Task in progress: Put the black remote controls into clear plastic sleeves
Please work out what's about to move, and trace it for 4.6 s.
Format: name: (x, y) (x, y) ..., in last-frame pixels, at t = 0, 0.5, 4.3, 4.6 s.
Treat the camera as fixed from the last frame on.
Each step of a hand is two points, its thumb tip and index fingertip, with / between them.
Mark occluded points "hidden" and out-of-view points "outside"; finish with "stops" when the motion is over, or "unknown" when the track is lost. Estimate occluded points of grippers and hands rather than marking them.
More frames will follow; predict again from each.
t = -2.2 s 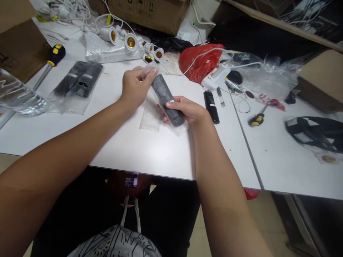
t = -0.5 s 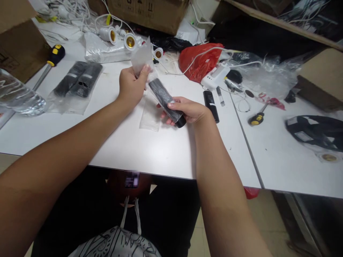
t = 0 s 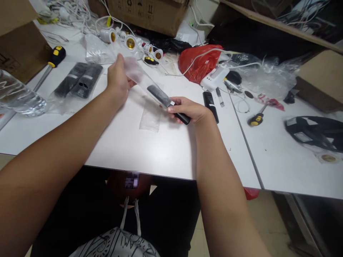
black remote control: (169, 104) (188, 97) hidden (205, 101)
clear plastic sleeve: (140, 76) (125, 72) hidden (137, 84)
left hand: (118, 53)/(128, 58) (106, 56)/(113, 48) unknown
right hand: (166, 112)/(166, 108) (182, 100)/(189, 91) (183, 80)/(189, 77) (137, 99)/(143, 96)

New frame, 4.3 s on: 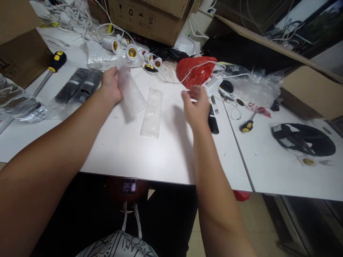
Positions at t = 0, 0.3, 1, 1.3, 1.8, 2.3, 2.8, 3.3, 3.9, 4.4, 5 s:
clear plastic sleeve: hidden (138, 92) (149, 95) (150, 94) (149, 101) (149, 106) (161, 112) (157, 114) (156, 115) (153, 116) (152, 117)
right hand: (182, 90)/(187, 87) (139, 106)/(144, 104) (179, 97)/(179, 100) (178, 98)/(180, 101) (174, 114)/(177, 112) (166, 123)/(172, 129) (171, 122)/(174, 132) (169, 108)/(168, 113) (171, 102)/(170, 106) (166, 103)/(168, 108) (157, 102)/(154, 107)

